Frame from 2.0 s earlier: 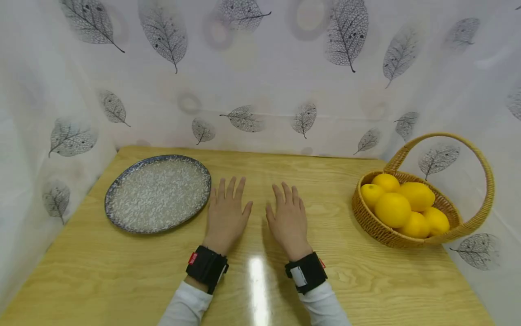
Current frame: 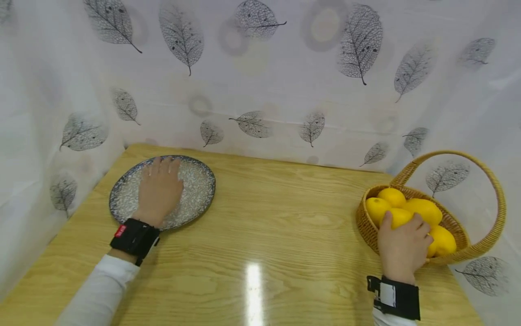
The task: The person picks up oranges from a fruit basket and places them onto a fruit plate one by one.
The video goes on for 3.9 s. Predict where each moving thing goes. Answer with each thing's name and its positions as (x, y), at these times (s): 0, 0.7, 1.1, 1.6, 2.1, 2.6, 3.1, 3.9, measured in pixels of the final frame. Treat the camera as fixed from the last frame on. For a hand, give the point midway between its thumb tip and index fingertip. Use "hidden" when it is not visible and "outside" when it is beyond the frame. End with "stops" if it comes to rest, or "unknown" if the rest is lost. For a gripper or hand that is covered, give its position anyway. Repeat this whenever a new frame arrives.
speckled round plate: (163, 193) (163, 193) (164, 194) (170, 196) (192, 201) (218, 212) (241, 223) (252, 227)
left hand: (177, 170) (115, 182) (117, 182) (126, 182) (152, 184) (177, 189) (200, 198) (209, 201)

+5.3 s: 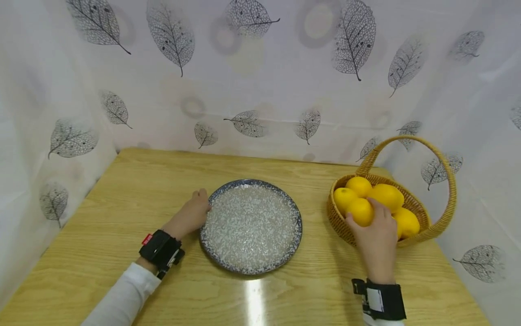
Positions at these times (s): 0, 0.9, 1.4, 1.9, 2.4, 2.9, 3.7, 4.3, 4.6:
wicker fruit basket: (379, 211) (359, 209) stops
yellow-orange citrus fruit: (361, 213) (343, 214) (335, 203) (276, 179) (244, 187) stops
yellow-orange citrus fruit: (385, 198) (361, 194) (356, 196) stops
yellow-orange citrus fruit: (345, 200) (327, 201) (323, 205) stops
right hand: (360, 207) (342, 209) (332, 201) (271, 178) (237, 188) (234, 189) (235, 189) (235, 188) (240, 188)

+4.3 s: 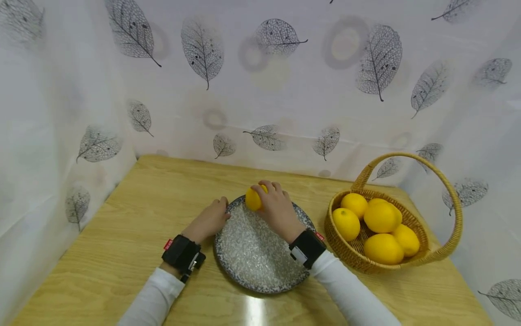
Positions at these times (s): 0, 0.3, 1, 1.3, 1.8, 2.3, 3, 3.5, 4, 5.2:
right hand: (253, 200) (259, 200) (333, 183) (368, 189) (372, 208) (372, 211) (375, 214) (371, 215) (371, 216) (372, 211)

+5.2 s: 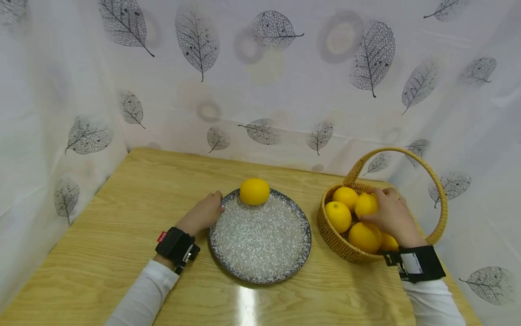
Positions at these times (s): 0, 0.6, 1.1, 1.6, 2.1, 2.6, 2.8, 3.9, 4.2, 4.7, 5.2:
yellow-orange citrus fruit: (368, 206) (346, 194) (324, 187) (308, 185) (293, 192) (286, 199) stops
right hand: (364, 205) (341, 192) (320, 186) (304, 185) (289, 190) (280, 198) stops

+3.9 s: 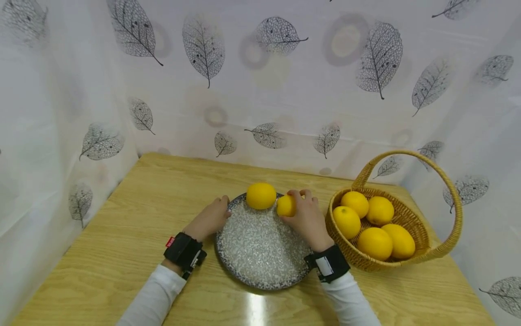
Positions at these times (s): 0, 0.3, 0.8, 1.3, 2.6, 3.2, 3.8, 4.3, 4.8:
right hand: (284, 205) (285, 206) (286, 206) (285, 204) (298, 193) (324, 187) (339, 205) (341, 212) (341, 213)

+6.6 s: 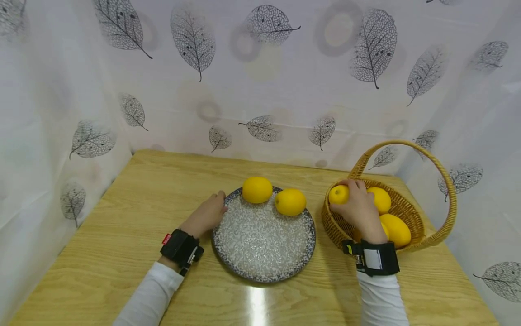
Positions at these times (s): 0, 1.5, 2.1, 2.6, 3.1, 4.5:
yellow-orange citrus fruit: (340, 197) (335, 188) (318, 184) (296, 185) (257, 192) (232, 210)
right hand: (337, 194) (332, 186) (315, 182) (292, 185) (254, 193) (227, 212)

